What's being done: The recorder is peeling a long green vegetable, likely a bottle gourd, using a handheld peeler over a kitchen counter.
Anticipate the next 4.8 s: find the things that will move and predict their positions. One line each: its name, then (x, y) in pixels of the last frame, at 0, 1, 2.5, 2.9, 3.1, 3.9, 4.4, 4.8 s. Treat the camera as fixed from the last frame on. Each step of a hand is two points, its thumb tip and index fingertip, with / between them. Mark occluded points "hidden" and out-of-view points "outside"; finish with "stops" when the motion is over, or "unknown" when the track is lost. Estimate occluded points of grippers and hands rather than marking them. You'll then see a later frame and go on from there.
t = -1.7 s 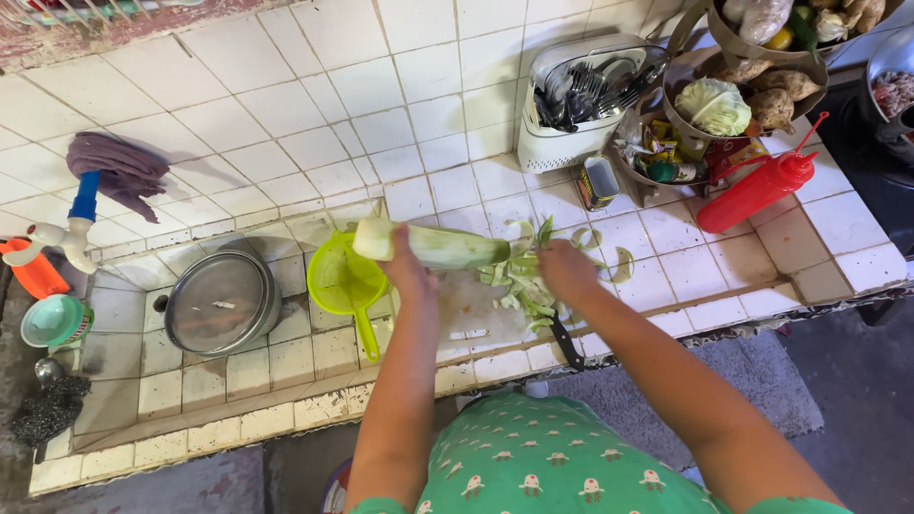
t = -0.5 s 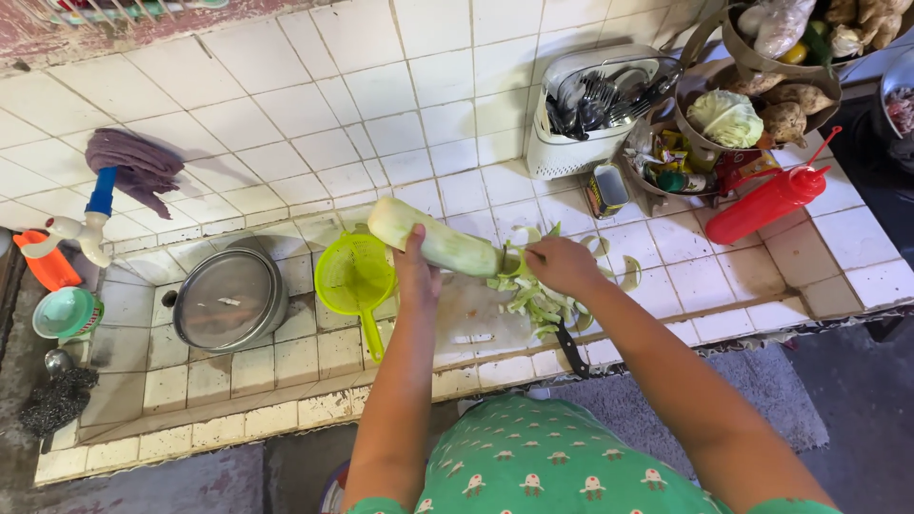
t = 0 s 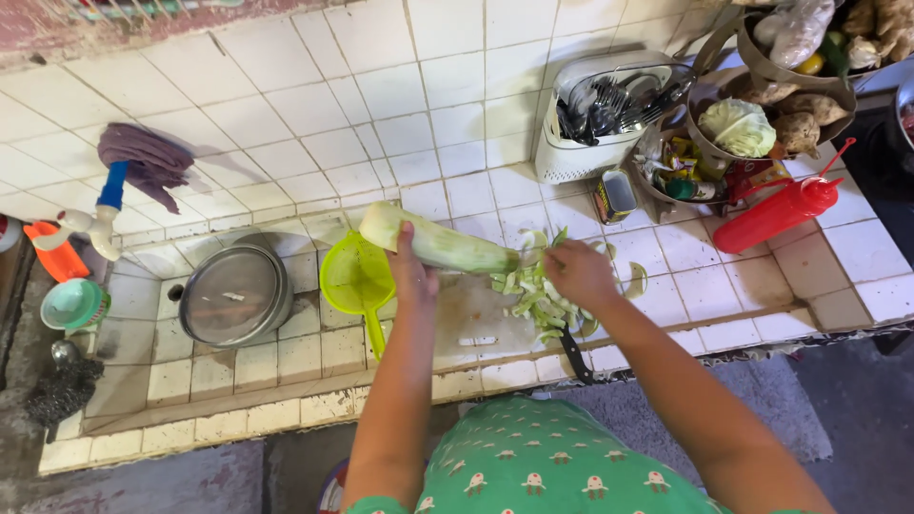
green handheld peeler: (534, 258) (488, 270) (563, 262) (502, 261) (498, 265) (512, 262) (523, 257) (556, 249)
left hand: (407, 227)/(391, 219) (414, 226)/(393, 227) (382, 236)/(389, 230) (409, 237)/(401, 228) (406, 238)/(401, 232) (412, 242)/(410, 235) (396, 252)/(404, 245) (366, 255)/(386, 239)
right hand: (546, 260)/(547, 254) (500, 270)/(502, 264) (571, 267)/(574, 273) (520, 260)/(524, 263) (510, 264)/(517, 265) (526, 264)/(532, 263) (533, 266)/(540, 267) (571, 251)/(575, 251)

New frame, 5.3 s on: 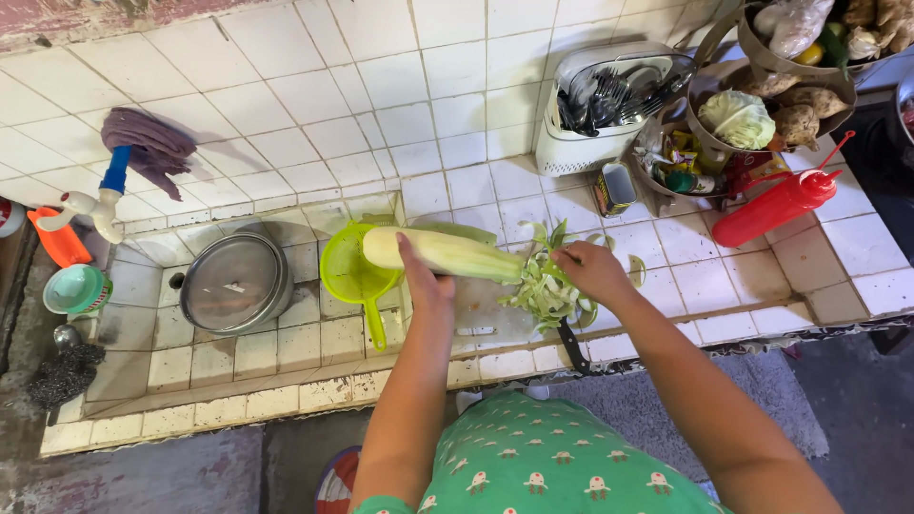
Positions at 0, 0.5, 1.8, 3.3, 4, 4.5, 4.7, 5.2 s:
long pale peeled gourd piece: (443, 253) (435, 232) (427, 244) (424, 238) (432, 252) (427, 258) (429, 263) (448, 228)
green handheld peeler: (543, 256) (509, 254) (517, 254) (507, 268) (558, 247) (560, 247) (556, 252) (546, 239)
left hand: (397, 239)/(417, 229) (415, 223)/(428, 212) (384, 235)/(397, 226) (376, 235)/(410, 206) (387, 237)/(430, 223) (409, 234)/(414, 224) (396, 248)/(402, 239) (413, 223)/(423, 220)
right hand: (554, 257)/(559, 256) (521, 252)/(532, 257) (526, 260)/(530, 249) (519, 268)/(529, 269) (570, 252)/(577, 252) (573, 261)/(575, 251) (566, 265)/(569, 257) (556, 251)/(563, 243)

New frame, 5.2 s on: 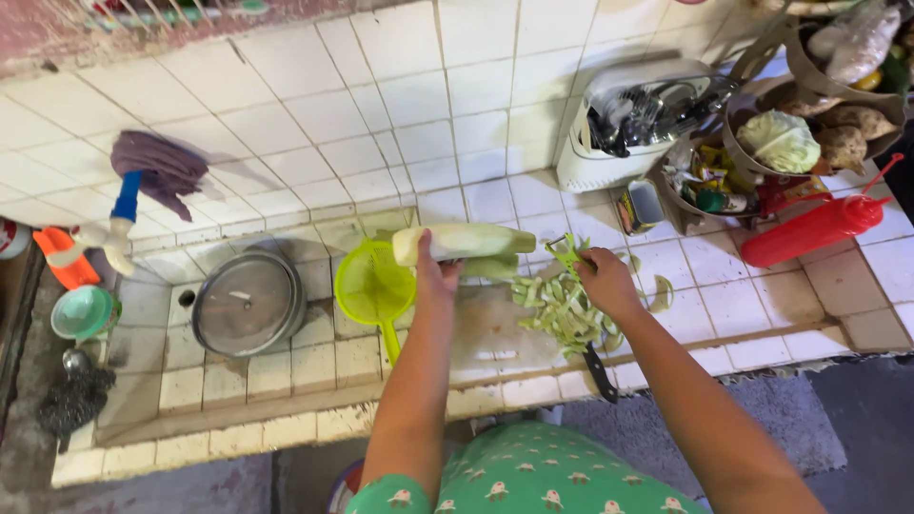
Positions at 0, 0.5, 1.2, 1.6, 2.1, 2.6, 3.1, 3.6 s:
long pale peeled gourd piece: (463, 240) (472, 215) (441, 186) stops
green unpeeled gourd piece: (477, 266) (477, 266) (467, 220) (480, 240) (520, 318) (515, 332) (522, 328) (527, 340)
green handheld peeler: (566, 251) (562, 243) (571, 239) (578, 245) (552, 293) (611, 249) (554, 294) (614, 238)
left hand: (426, 234)/(435, 231) (440, 206)/(448, 209) (503, 238)/(490, 206) (497, 246)/(476, 213) (513, 271)/(531, 288) (509, 284)/(527, 308) (509, 279)/(536, 298) (516, 297)/(534, 297)
right hand: (576, 265)/(582, 255) (572, 256)/(578, 247) (578, 254)/(586, 248) (584, 259)/(587, 253) (535, 272)/(558, 281) (572, 241)/(593, 252) (535, 275)/(556, 283) (578, 227)/(599, 238)

